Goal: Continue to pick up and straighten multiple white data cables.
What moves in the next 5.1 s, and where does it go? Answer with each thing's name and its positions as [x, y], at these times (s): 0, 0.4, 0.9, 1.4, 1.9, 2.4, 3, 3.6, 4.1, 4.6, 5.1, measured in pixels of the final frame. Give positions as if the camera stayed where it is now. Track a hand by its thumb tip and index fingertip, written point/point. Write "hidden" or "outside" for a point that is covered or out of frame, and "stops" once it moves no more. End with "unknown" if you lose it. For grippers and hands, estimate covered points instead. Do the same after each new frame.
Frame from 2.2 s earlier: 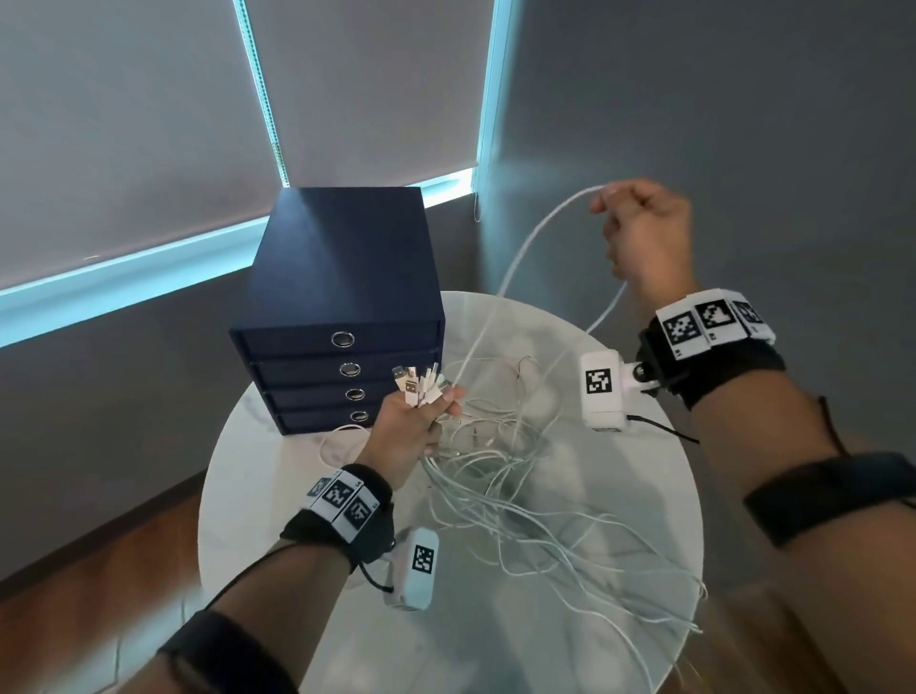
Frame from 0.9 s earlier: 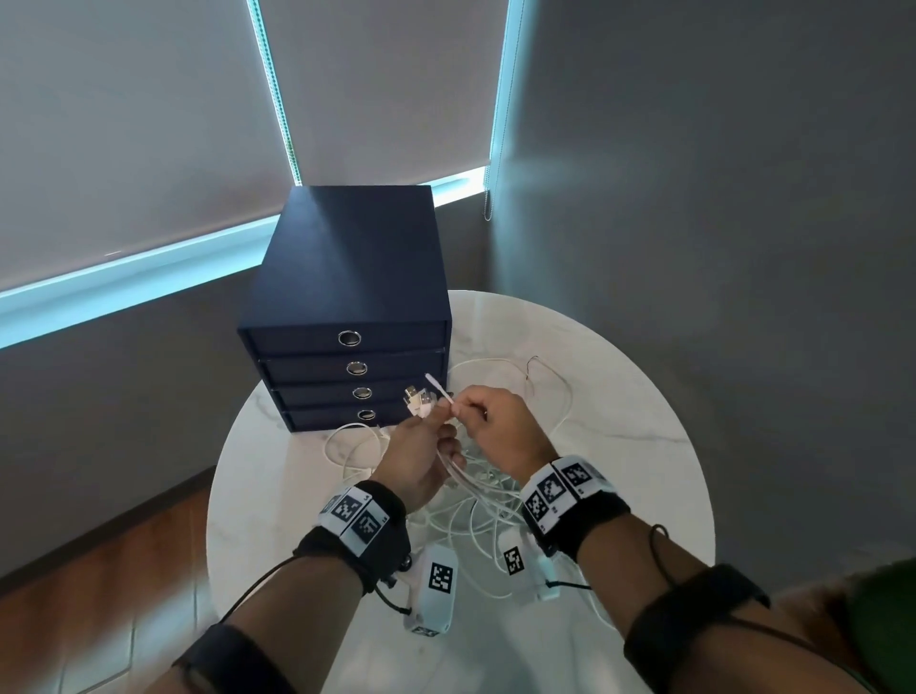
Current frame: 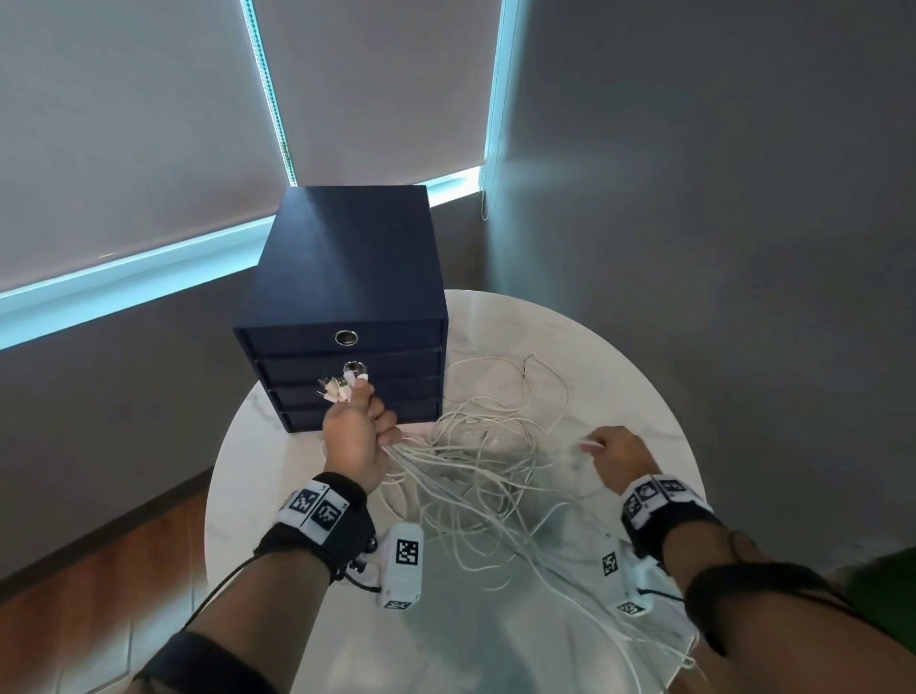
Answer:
bundle of white data cables: [444, 479] [478, 485] [483, 486] [480, 444] [485, 497] [470, 481] [466, 424] [489, 436] [479, 472] [477, 471] [471, 492]
white data cable: [558, 451] [538, 391] [510, 303] [513, 284] [621, 253] [695, 440] hidden hidden hidden hidden hidden
left hand: [365, 385]/[369, 399] [453, 374]/[447, 401] [473, 391]/[476, 406] [471, 346]/[486, 355] [480, 393]/[486, 402] [415, 376]/[421, 386] [413, 328]/[424, 345] [383, 351]/[393, 369] [415, 387]/[415, 410] [467, 417]/[479, 434] [460, 442]/[477, 438]
right hand: [585, 450]/[581, 457] [554, 323]/[556, 362] [551, 250]/[545, 264] [479, 443]/[474, 455] [542, 245]/[530, 266] [712, 462]/[715, 439] [467, 462]/[490, 484] [680, 473]/[700, 492] [659, 550]/[675, 526] [433, 394]/[429, 359] [434, 409]/[428, 383]

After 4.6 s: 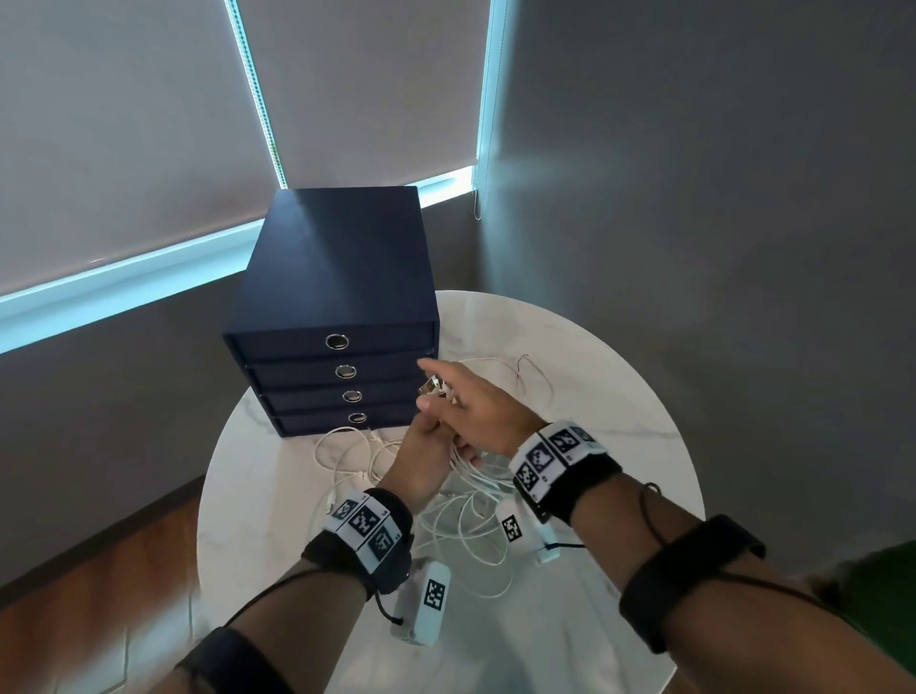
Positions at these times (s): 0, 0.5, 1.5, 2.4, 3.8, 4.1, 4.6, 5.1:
bundle of white data cables: [469, 475] [464, 496] [435, 517] [384, 512] [436, 469] [427, 464] [394, 449] [434, 474]
white data cable: hidden hidden hidden hidden [468, 322] [411, 385] [396, 429] [488, 407]
left hand: [459, 420]/[471, 437] [453, 446]/[469, 441] [362, 437]/[350, 465] [342, 436]/[338, 461] [383, 379]/[381, 412] [385, 382]/[398, 408] [370, 389]/[386, 403] [380, 371]/[378, 396]
right hand: [423, 398]/[420, 363] [425, 413]/[419, 387] [609, 538]/[617, 513] [418, 429]/[420, 432] [472, 272]/[471, 262] [414, 366]/[410, 371] [390, 428]/[375, 412] [494, 395]/[479, 396]

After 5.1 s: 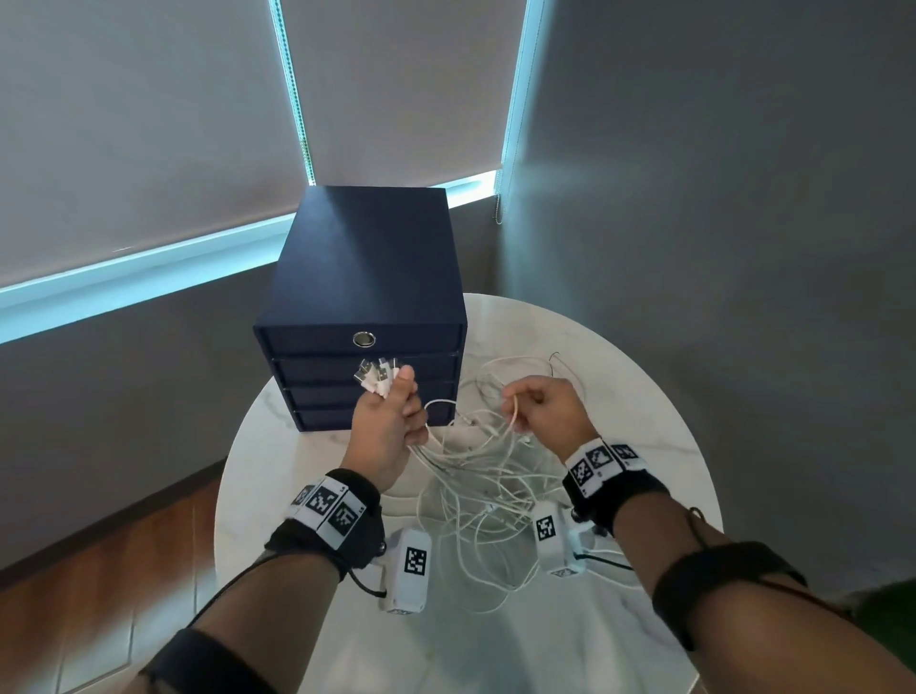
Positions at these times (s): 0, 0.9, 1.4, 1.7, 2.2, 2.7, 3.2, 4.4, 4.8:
bundle of white data cables: [458, 477] [482, 486] [484, 490] [485, 500] [491, 506] [482, 506] [495, 481] [520, 450] [511, 500]
white data cable: [512, 412] [477, 397] [572, 243] [525, 350] [483, 398] [601, 322] [768, 534] hidden hidden
left hand: [408, 370]/[406, 396] [464, 396]/[465, 403] [448, 399]/[451, 404] [451, 405]/[454, 410] [478, 417]/[475, 429] [449, 417]/[453, 426] [434, 387]/[442, 401] [437, 349]/[446, 364] [452, 394]/[458, 409]
right hand: [519, 401]/[504, 401] [481, 398]/[484, 410] [607, 252]/[591, 256] [583, 372]/[576, 344] [491, 399]/[476, 379] [606, 337]/[600, 344] [786, 522]/[793, 490] [742, 538]/[743, 551] [719, 566]/[741, 596]

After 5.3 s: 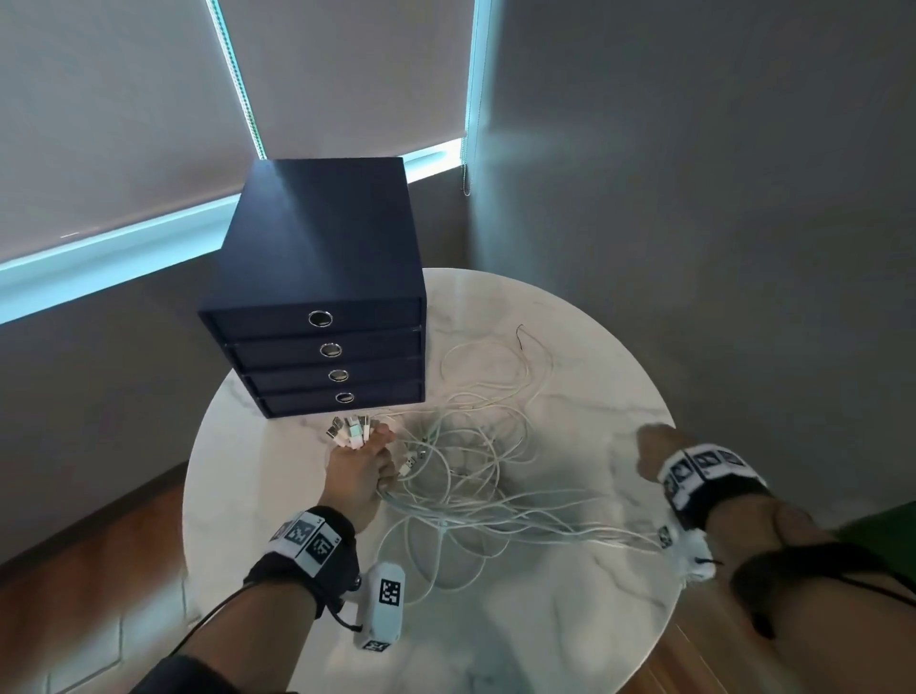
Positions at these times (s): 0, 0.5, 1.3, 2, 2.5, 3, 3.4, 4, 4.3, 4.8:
bundle of white data cables: [458, 515] [411, 534] [436, 480] [441, 472] [426, 450] [460, 453] [454, 466] [451, 456] [458, 449] [467, 460]
white data cable: hidden hidden [441, 407] [414, 393] [519, 428] [489, 361] [471, 316] [440, 382] [451, 339] [515, 238]
left hand: [388, 431]/[389, 443] [387, 458]/[389, 468] [408, 399]/[426, 420] [411, 382]/[431, 404] [338, 350]/[355, 377] [417, 346]/[407, 374] [439, 367]/[448, 387] [434, 353]/[443, 367] [437, 349]/[449, 370] [448, 366]/[454, 372]
right hand: [640, 461]/[638, 445] [431, 516]/[444, 497] [424, 376]/[412, 380] [418, 388]/[418, 410] [542, 421]/[537, 435] [480, 350]/[482, 372] [476, 286]/[467, 308] [446, 427]/[435, 424] [447, 351]/[448, 368] [481, 257]/[473, 270]

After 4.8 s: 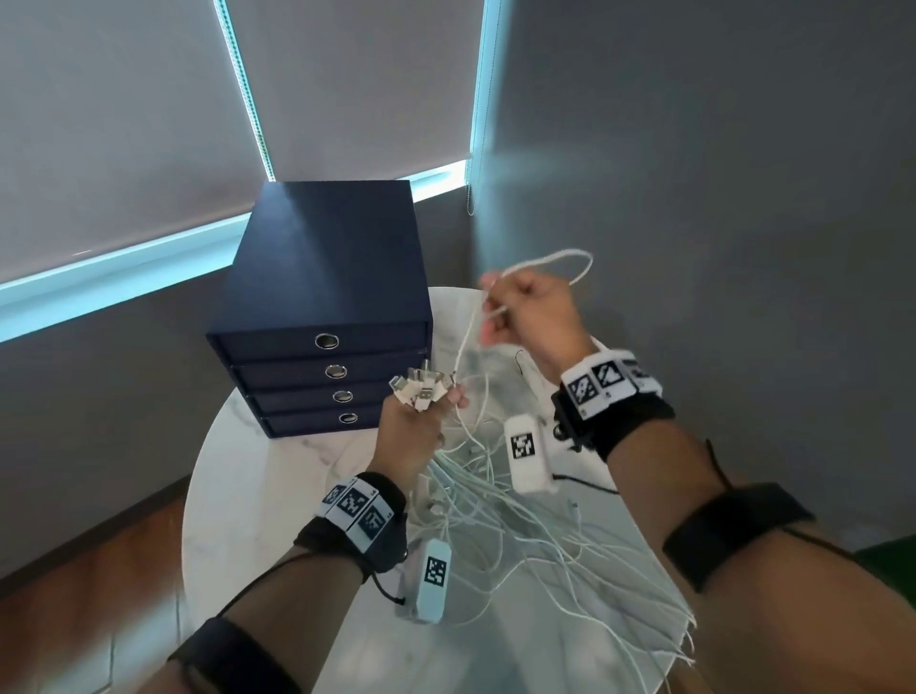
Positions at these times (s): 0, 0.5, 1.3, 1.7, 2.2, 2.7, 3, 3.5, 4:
bundle of white data cables: [472, 486] [465, 471] [461, 472] [457, 513] [468, 488] [490, 458] [459, 442] [507, 449] [474, 484]
white data cable: [522, 266] [466, 339] [490, 360] [672, 142] [771, 372] hidden hidden hidden hidden
left hand: [453, 390]/[459, 397] [448, 378]/[453, 385] [446, 376]/[451, 387] [416, 406]/[427, 412] [415, 376]/[430, 392] [444, 352]/[461, 372] [391, 351]/[411, 379] [397, 369]/[410, 398] [425, 384]/[426, 420]
right hand: [488, 284]/[480, 296] [459, 373]/[459, 380] [467, 387]/[463, 409] [651, 168]/[634, 181] [739, 442]/[738, 435] [536, 370]/[541, 362] [481, 475]/[493, 484] [702, 455]/[708, 463] [609, 524]/[620, 488]

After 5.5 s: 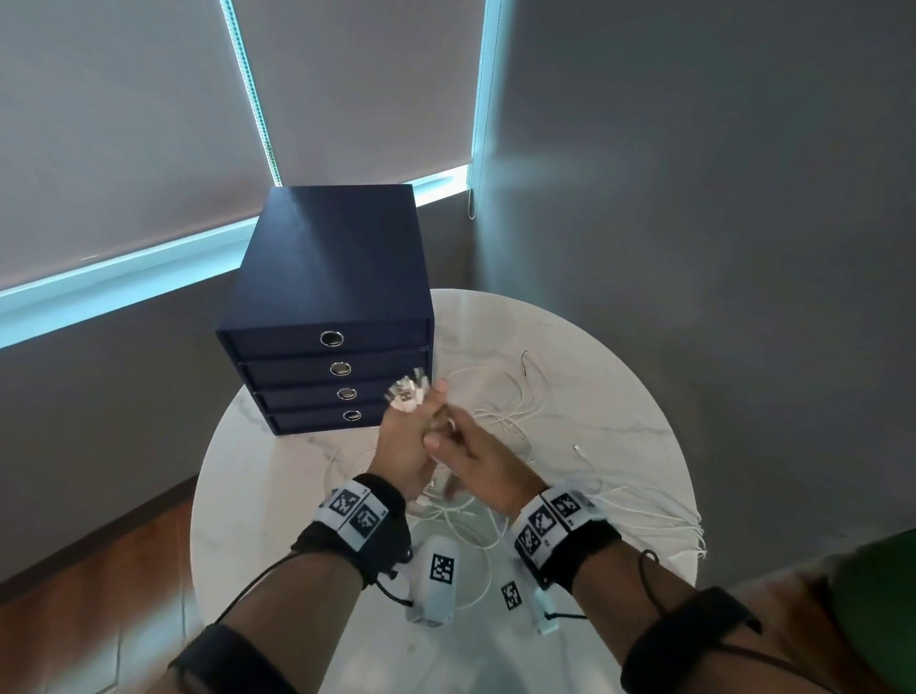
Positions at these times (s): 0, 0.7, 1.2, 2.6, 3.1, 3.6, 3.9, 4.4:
bundle of white data cables: [447, 479] [471, 496] [444, 547] [453, 516] [463, 501] [473, 508] [476, 510] [473, 523]
white data cable: hidden hidden hidden [505, 449] [471, 418] [513, 304] [471, 388] [525, 282]
left hand: [447, 386]/[445, 407] [371, 422]/[356, 446] [382, 453]/[364, 478] [379, 429]/[376, 459] [430, 407]/[415, 427] [432, 414]/[431, 416] [449, 412]/[449, 419] [429, 433]/[426, 448]
right hand: [423, 436]/[421, 415] [675, 481]/[683, 495] [499, 471]/[507, 478] [528, 443]/[519, 439] [491, 405]/[480, 384] [553, 312]/[549, 285] [487, 396]/[482, 377] [561, 274]/[544, 284]

